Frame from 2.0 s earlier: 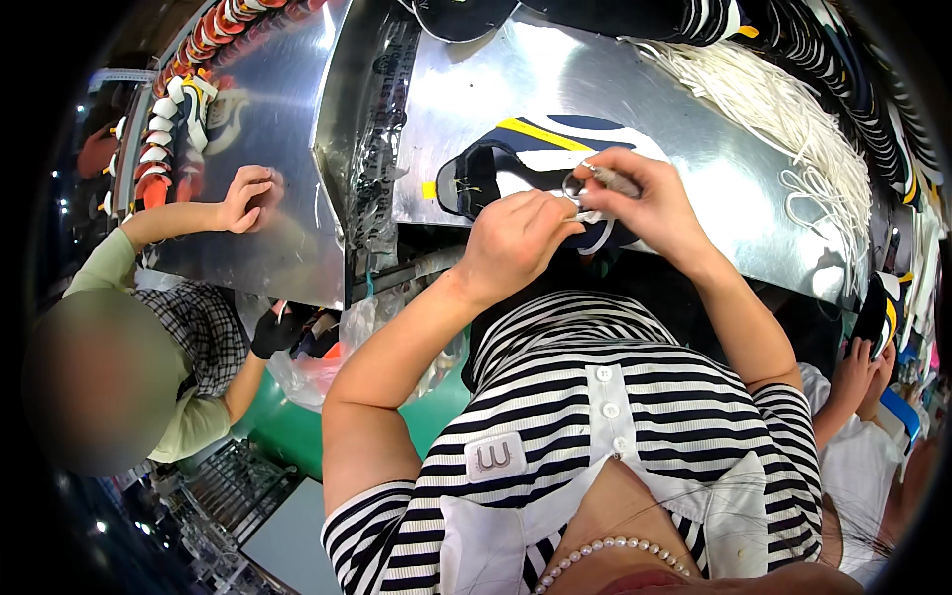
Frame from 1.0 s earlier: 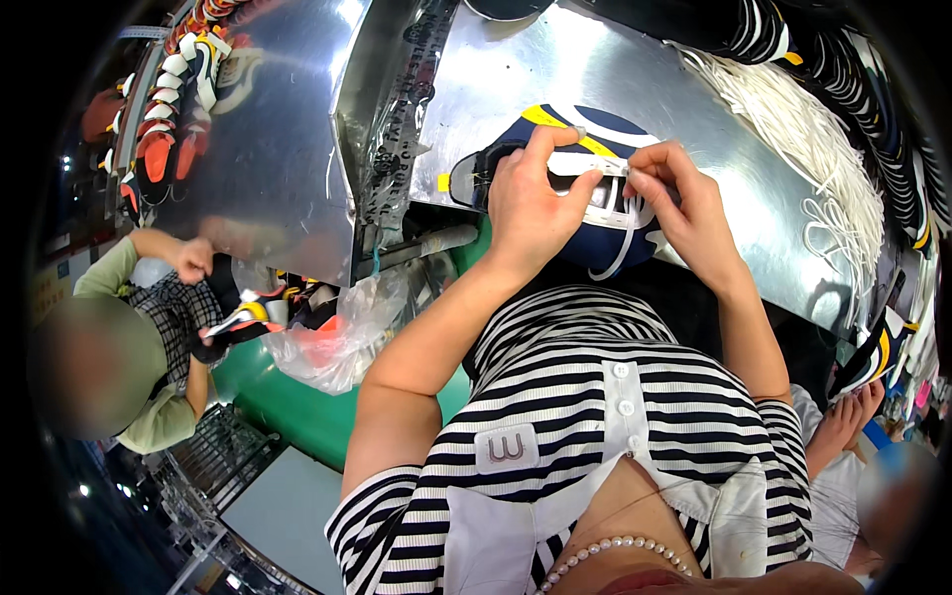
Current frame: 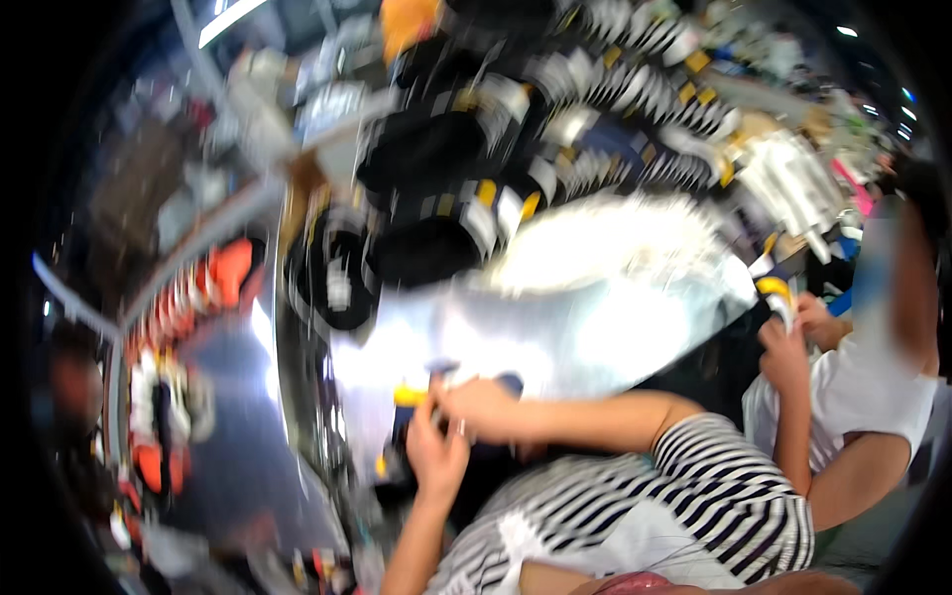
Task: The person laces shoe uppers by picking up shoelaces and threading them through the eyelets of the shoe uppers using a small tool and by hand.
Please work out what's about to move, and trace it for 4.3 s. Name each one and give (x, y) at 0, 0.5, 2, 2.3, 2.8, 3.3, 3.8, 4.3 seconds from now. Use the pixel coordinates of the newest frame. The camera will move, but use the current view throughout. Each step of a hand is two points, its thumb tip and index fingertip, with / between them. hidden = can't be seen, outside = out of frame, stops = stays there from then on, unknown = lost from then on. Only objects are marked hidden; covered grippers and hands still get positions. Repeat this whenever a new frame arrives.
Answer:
navy, white and yellow shoe upper: (454, 421) (458, 419) (455, 397) (456, 406) (457, 404) (451, 400) (454, 408) (452, 398)
white shoelace: (477, 429) (473, 412) (478, 392) (477, 398) (474, 397) (464, 393) (468, 403) (468, 401)
small metal lacing hook tool: hidden hidden (513, 415) (514, 413) (494, 386) (516, 416) (517, 425) (512, 413)
left hand: (454, 420)/(431, 396) (443, 406)/(431, 394) (475, 420)/(464, 410) (470, 419)/(464, 409) (483, 421)/(468, 412) (482, 419)/(463, 417) (484, 427)/(465, 427) (473, 429)/(463, 425)
right hand: (453, 414)/(438, 385) (480, 389)/(478, 379) (499, 439)/(502, 442) (500, 426)/(496, 418) (486, 395)/(479, 377) (510, 419)/(512, 414) (510, 424)/(510, 422) (510, 415)/(511, 406)

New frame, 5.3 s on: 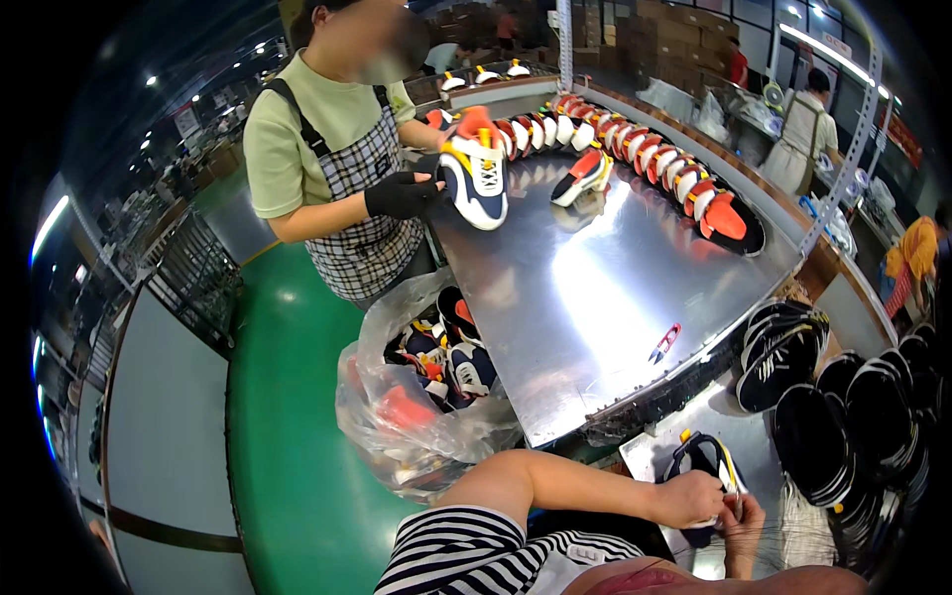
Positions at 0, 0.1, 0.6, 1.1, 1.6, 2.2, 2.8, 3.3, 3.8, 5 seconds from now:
white shoelace: (731, 510) (731, 509) (713, 508) (711, 508) (711, 504) (716, 505) (722, 490) (716, 490) (703, 490) (730, 485)
small metal lacing hook tool: hidden hidden (752, 511) (736, 501) (729, 509) hidden hidden hidden hidden (725, 508)
left hand: (709, 516)/(708, 510) (702, 524)/(701, 518) (699, 512)/(724, 482) (712, 491)/(716, 461) (709, 487)/(718, 459) (712, 483)/(726, 459) (717, 484)/(728, 450) (721, 476)/(727, 446) (715, 459)/(715, 437) (714, 466)/(731, 443)
right hand: (724, 508)/(728, 501) (779, 495)/(783, 488) (741, 497)/(743, 494) (727, 491)/(733, 485) (724, 506)/(729, 503) (788, 510)/(793, 499) (739, 485)/(742, 479) (722, 494)/(729, 475) (712, 494)/(716, 486) (715, 500)/(710, 503)

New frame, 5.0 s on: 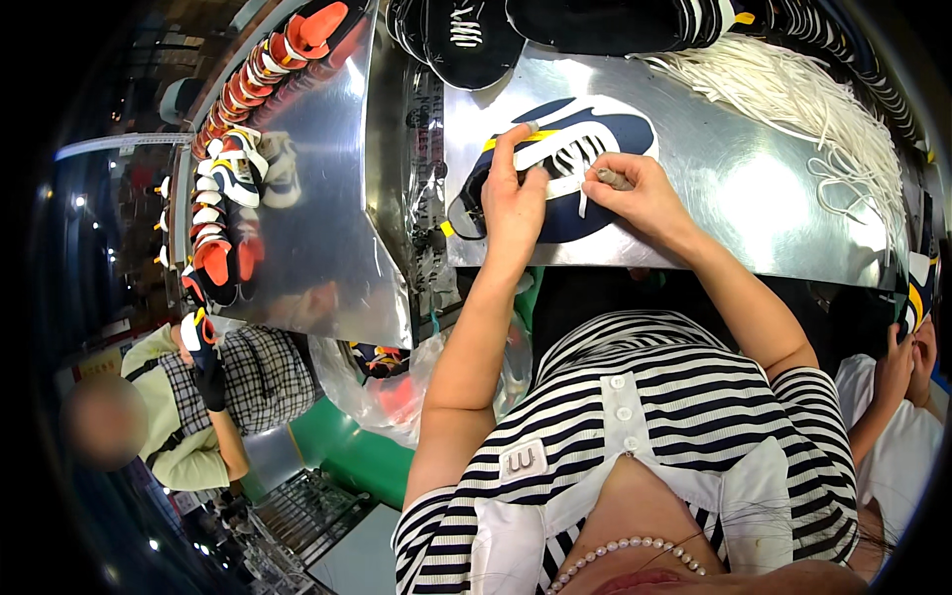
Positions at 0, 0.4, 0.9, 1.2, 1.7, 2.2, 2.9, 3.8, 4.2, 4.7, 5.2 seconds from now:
navy, white and yellow shoe upper: (556, 168) (557, 181) (554, 188) (551, 187) (556, 187) (556, 206) (561, 179) (607, 209) (617, 209) (642, 229) (658, 233)
white shoelace: (580, 158) (574, 171) (565, 179) (572, 170) (578, 175) (588, 192) (581, 180) (633, 237) (631, 219) (614, 237) (655, 228)
small metal lacing hook tool: (611, 178) (610, 185) (594, 183) (605, 217) (603, 206) (605, 127) (605, 189) (659, 221) (670, 229) (727, 184) (759, 192)
left hand: (539, 169)/(525, 132) (543, 189)/(524, 144) (563, 212)/(541, 200) (564, 209)/(540, 193) (579, 219)/(570, 204) (582, 252)/(556, 242) (557, 211)/(500, 187) (572, 206)/(604, 188) (572, 208)/(608, 191) (561, 204)/(606, 192) (574, 197)/(600, 177)
right hand: (586, 189)/(590, 194) (583, 193)/(585, 201) (570, 190)/(573, 185) (593, 219)/(600, 216) (598, 207)/(603, 213) (597, 136)/(599, 119) (592, 198)/(591, 181) (629, 237)/(633, 229) (645, 245)/(648, 239) (713, 188)/(705, 177) (728, 189)/(745, 191)

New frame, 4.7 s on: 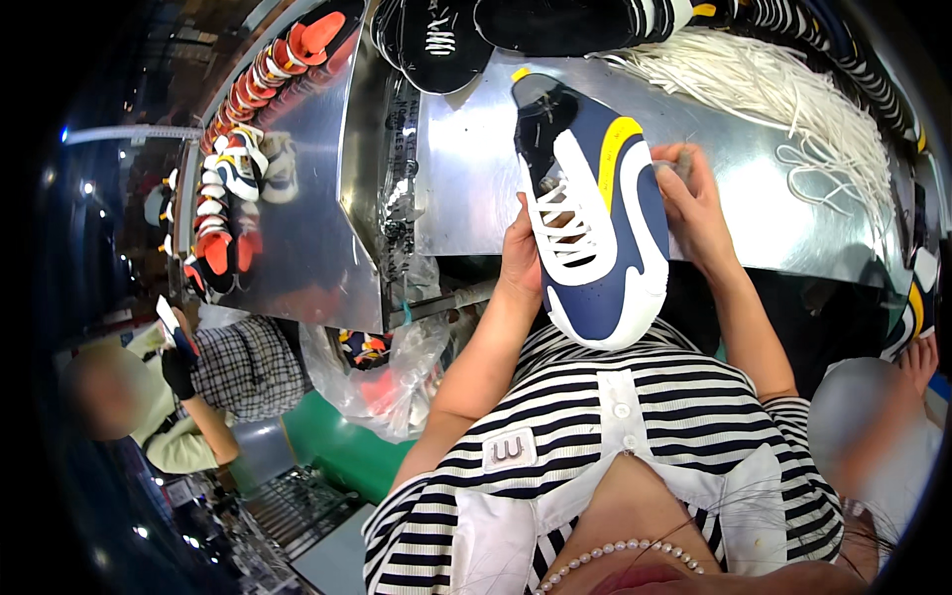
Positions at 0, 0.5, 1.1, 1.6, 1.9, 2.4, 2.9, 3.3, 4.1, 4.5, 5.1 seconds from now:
navy, white and yellow shoe upper: (589, 216) (596, 213) (555, 215) (431, 44) (437, 17) (428, 21) stops
white shoelace: (565, 226) (600, 212) (580, 197) (476, 54) (443, 20) (437, 26) stops
small metal lacing hook tool: (672, 167) (704, 171) (683, 172) (674, 173) (681, 170) (668, 173) (722, 115) hidden hidden hidden hidden
navy, white and yellow shoe upper: (565, 24) (565, 24) (565, 24) (565, 24) (565, 24) (583, 22) (565, 43) (558, 55) (512, 183) (532, 157) (522, 154)
white shoelace: hidden hidden hidden hidden hidden hidden hidden hidden outside (870, 106) (585, 150)
left hand: (513, 195)/(555, 182) (520, 186)/(548, 167) (501, 179)/(530, 158) (466, 24)/(466, 14) (474, 9)/outside outside (618, 113)/(602, 66) (599, 92)/(595, 73) (505, 169)/(513, 149) (528, 185)/(566, 216) (526, 133)/(511, 124)
right hand: (656, 170)/(652, 162) (670, 169)/(690, 172) (659, 172)/(674, 182) (649, 176)/(660, 178) (651, 167)/(660, 172) (645, 176)/(656, 179) (699, 112)/(699, 108) (693, 111)/(689, 95) outside unknown

